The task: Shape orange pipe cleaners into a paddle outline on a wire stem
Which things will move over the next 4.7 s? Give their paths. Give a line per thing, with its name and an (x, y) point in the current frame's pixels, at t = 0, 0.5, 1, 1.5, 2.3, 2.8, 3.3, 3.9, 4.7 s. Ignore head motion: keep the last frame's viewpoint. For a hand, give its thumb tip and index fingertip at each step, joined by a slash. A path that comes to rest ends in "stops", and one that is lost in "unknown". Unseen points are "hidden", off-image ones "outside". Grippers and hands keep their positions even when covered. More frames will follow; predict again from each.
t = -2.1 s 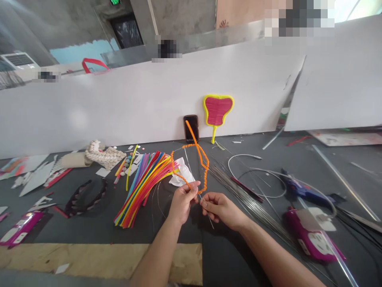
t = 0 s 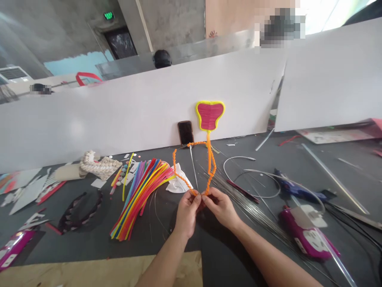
orange pipe cleaner outline on wire stem: (194, 168) (198, 169) (210, 172) (203, 170) (203, 173) (180, 171) (177, 171) stops
pink and yellow paddle fan: (209, 116) (209, 116) (209, 116) (209, 116) (209, 116) (209, 116) (233, 132) (223, 102) (204, 119)
left hand: (201, 194)/(200, 196) (205, 197)/(202, 199) (210, 202)/(207, 204) (207, 199)/(203, 201) (209, 201)/(206, 200) (189, 189)/(186, 189) stops
right hand: (202, 196)/(202, 198) (214, 184)/(210, 180) (220, 177)/(223, 175) (224, 177)/(219, 176) (221, 181)/(218, 182) (214, 135)/(213, 134) (214, 132)/(213, 131) (208, 133)/(208, 132) (205, 138)/(207, 141)

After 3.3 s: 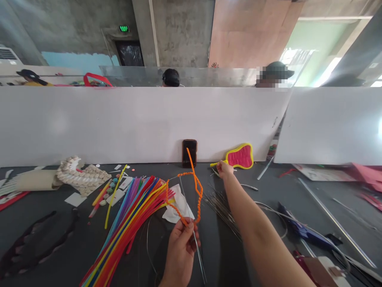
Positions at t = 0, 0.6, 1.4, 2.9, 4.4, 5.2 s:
orange pipe cleaner outline on wire stem: (184, 198) (185, 199) (184, 200) (202, 201) (217, 206) (191, 216)
pink and yellow paddle fan: (239, 158) (243, 132) (212, 141) (218, 145) stops
left hand: (195, 223)/(191, 223) (195, 225)/(191, 225) (195, 225)/(192, 225) (214, 236)/(207, 230) outside (210, 253)/(208, 221)
right hand: (219, 154)/(218, 153) (222, 159)/(219, 157) (210, 160)/(211, 162) (218, 237)/(213, 231) (225, 239)/(221, 239) (226, 231)/(220, 240)

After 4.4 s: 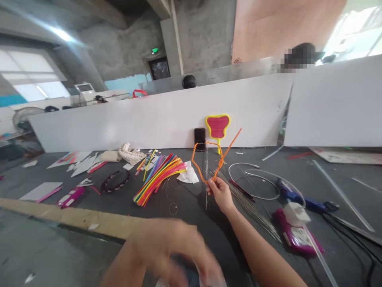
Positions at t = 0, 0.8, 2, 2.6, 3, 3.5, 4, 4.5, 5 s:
orange pipe cleaner outline on wire stem: (207, 162) (189, 166) (204, 217) (203, 214) (203, 213) (198, 206) (200, 211) (200, 213) (200, 205)
left hand: (169, 239)/(172, 229) (198, 184)/(201, 171) (202, 185)/(204, 188) (201, 189)/(205, 189) (202, 188)/(205, 189) (199, 183)/(200, 183) (203, 186)/(206, 187) (203, 188)/(205, 191) (201, 182)/(204, 183)
right hand: (209, 179)/(209, 183) (211, 176)/(209, 184) (207, 190)/(203, 187) (207, 188)/(204, 189) (206, 188)/(204, 188) (213, 181)/(210, 178) (207, 187)/(204, 187) (207, 187)/(205, 190) (211, 182)/(210, 183)

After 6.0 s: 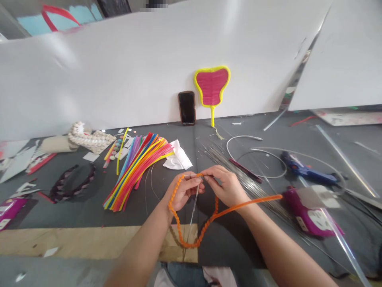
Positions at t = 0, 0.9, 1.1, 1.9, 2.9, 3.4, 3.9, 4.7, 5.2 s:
orange pipe cleaner outline on wire stem: (194, 208) (194, 207) (192, 208) (165, 186) (163, 187) (165, 186) (166, 185) (172, 189) (178, 191)
left hand: (201, 179)/(200, 180) (200, 176)/(204, 180) (201, 178)/(202, 180) (157, 157)/(156, 158) (158, 160)/(160, 160) (156, 160)/(160, 159) (157, 161)/(158, 162) (167, 161)/(167, 164) (172, 163)/(174, 165)
right hand: (207, 176)/(201, 176) (207, 174)/(201, 174) (205, 175)/(198, 176) (186, 207)/(182, 201) (180, 220)/(184, 217) (189, 191)/(187, 190) (192, 186)/(189, 191) (191, 189)/(187, 193) (194, 185)/(190, 187)

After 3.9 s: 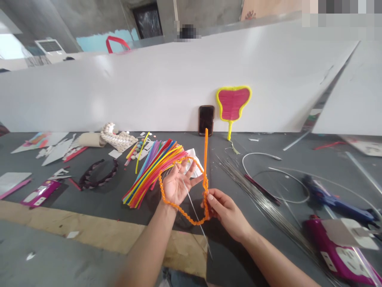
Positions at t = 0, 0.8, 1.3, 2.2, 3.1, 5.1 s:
orange pipe cleaner outline on wire stem: (185, 188) (190, 194) (195, 196) (204, 193) (212, 189) (211, 191)
left hand: (177, 164)/(179, 166) (186, 166)/(186, 168) (191, 169)/(192, 171) (191, 168)/(195, 168) (191, 168)/(192, 168) (187, 165)/(182, 157)
right hand: (208, 194)/(204, 199) (208, 197)/(202, 200) (210, 193)/(206, 195) (219, 187)/(215, 189) (224, 183)/(220, 184) (256, 80)/(245, 88)

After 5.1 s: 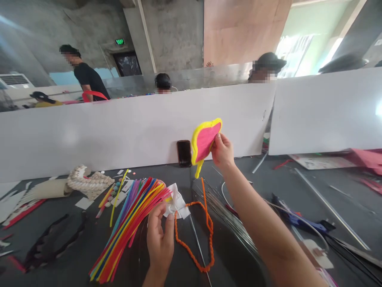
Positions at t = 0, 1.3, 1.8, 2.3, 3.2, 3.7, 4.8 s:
pink and yellow paddle fan: (205, 142) (190, 186) (184, 185) (178, 188) (183, 191) (182, 191) (179, 194)
left hand: (170, 214)/(165, 204) (190, 207)/(186, 197) unknown
right hand: (218, 132)/(212, 135) (208, 181)/(201, 175) (208, 178)/(201, 176) (211, 179)/(203, 178) (201, 184)/(201, 186) (192, 197)/(194, 193) (188, 199)/(191, 196)

